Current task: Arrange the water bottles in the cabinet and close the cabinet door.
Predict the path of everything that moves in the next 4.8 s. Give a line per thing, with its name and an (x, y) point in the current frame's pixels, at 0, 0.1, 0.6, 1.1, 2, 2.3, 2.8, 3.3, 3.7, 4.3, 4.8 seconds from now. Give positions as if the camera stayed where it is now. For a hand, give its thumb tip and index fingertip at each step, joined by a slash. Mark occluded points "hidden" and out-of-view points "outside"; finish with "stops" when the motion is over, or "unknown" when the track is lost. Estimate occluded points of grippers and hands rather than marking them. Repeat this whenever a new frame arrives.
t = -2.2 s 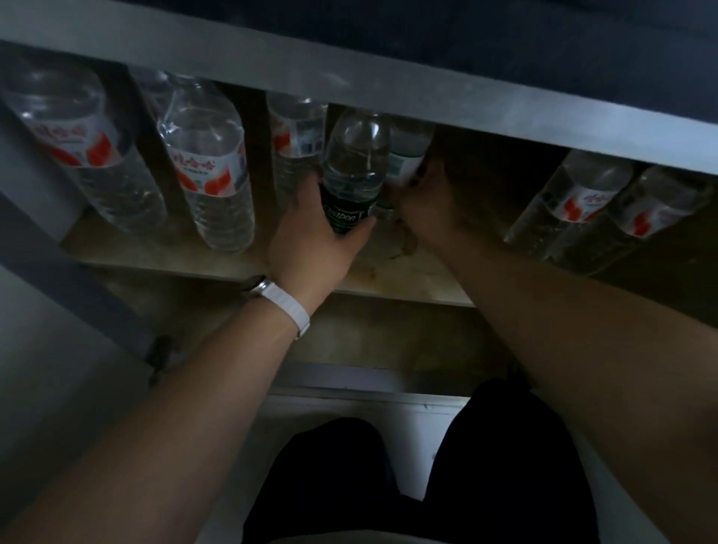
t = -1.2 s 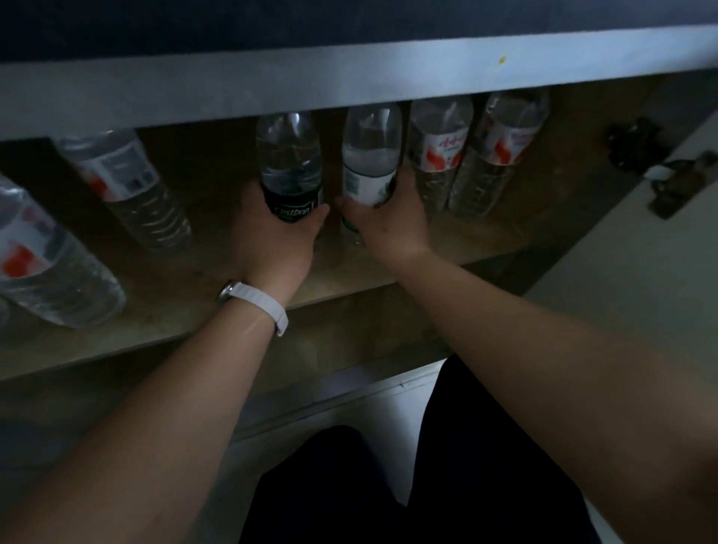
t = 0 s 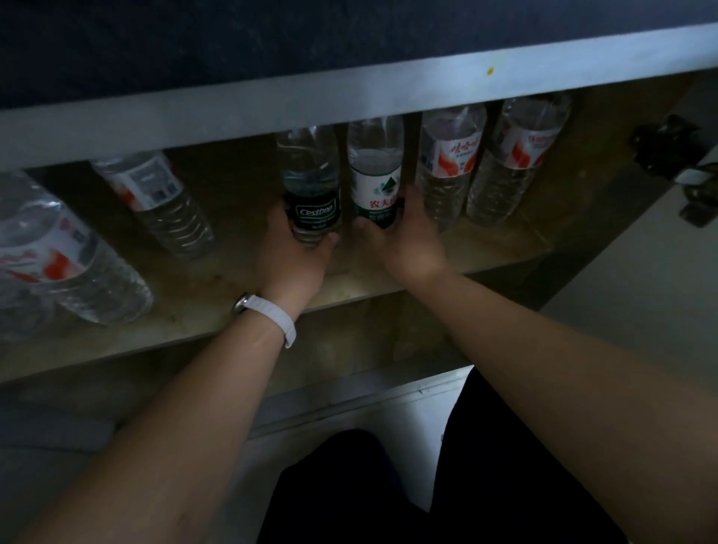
water bottle with red and white label: (62, 252) (62, 252) (62, 252) (50, 248) (96, 225) (135, 207) (147, 212) (142, 216) stops
water bottle with red and white label: (157, 200) (157, 200) (157, 200) (157, 200) (207, 200) (226, 199) (229, 200) (223, 202) stops
water bottle with red and white label: (20, 308) (20, 308) (20, 308) (20, 308) (20, 308) (20, 308) (20, 308) (20, 308) outside outside outside
left hand: (336, 233)/(292, 198) (334, 238)/(296, 207) (194, 307)/(147, 282) (118, 283)/(54, 265) (140, 254)/(90, 240) (172, 237)/(127, 224) (187, 245)/(137, 225) (66, 312)/(10, 293) outside outside outside
right hand: (358, 219)/(391, 186) (364, 221)/(399, 185) (308, 261)/(319, 219) (149, 239)/(178, 196) (179, 244)/(221, 197) (205, 252)/(232, 202) (221, 254)/(231, 204) (214, 274)/(235, 242) (31, 300)/(55, 246) (15, 238)/(17, 219) (9, 295)/(58, 242)

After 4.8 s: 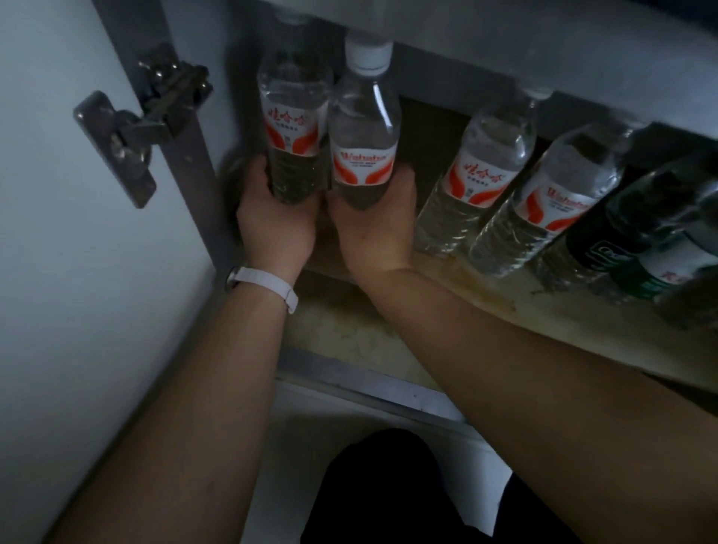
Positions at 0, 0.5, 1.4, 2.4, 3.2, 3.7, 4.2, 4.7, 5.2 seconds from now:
water bottle with red and white label: (294, 126) (300, 121) (314, 129) (495, 163) hidden hidden hidden hidden hidden
water bottle with red and white label: (363, 140) (386, 139) (391, 150) (527, 189) hidden hidden hidden hidden hidden
pale green cabinet door: (84, 280) (84, 280) (84, 280) (84, 280) (84, 280) (98, 425) (89, 443) (212, 425) (228, 376)
left hand: (316, 174)/(290, 156) (324, 172)/(293, 155) (323, 213)/(310, 184) (608, 452)/(560, 386) unknown
right hand: (328, 191)/(378, 164) (341, 186)/(398, 176) (348, 202)/(389, 178) (680, 462)/(627, 414) unknown

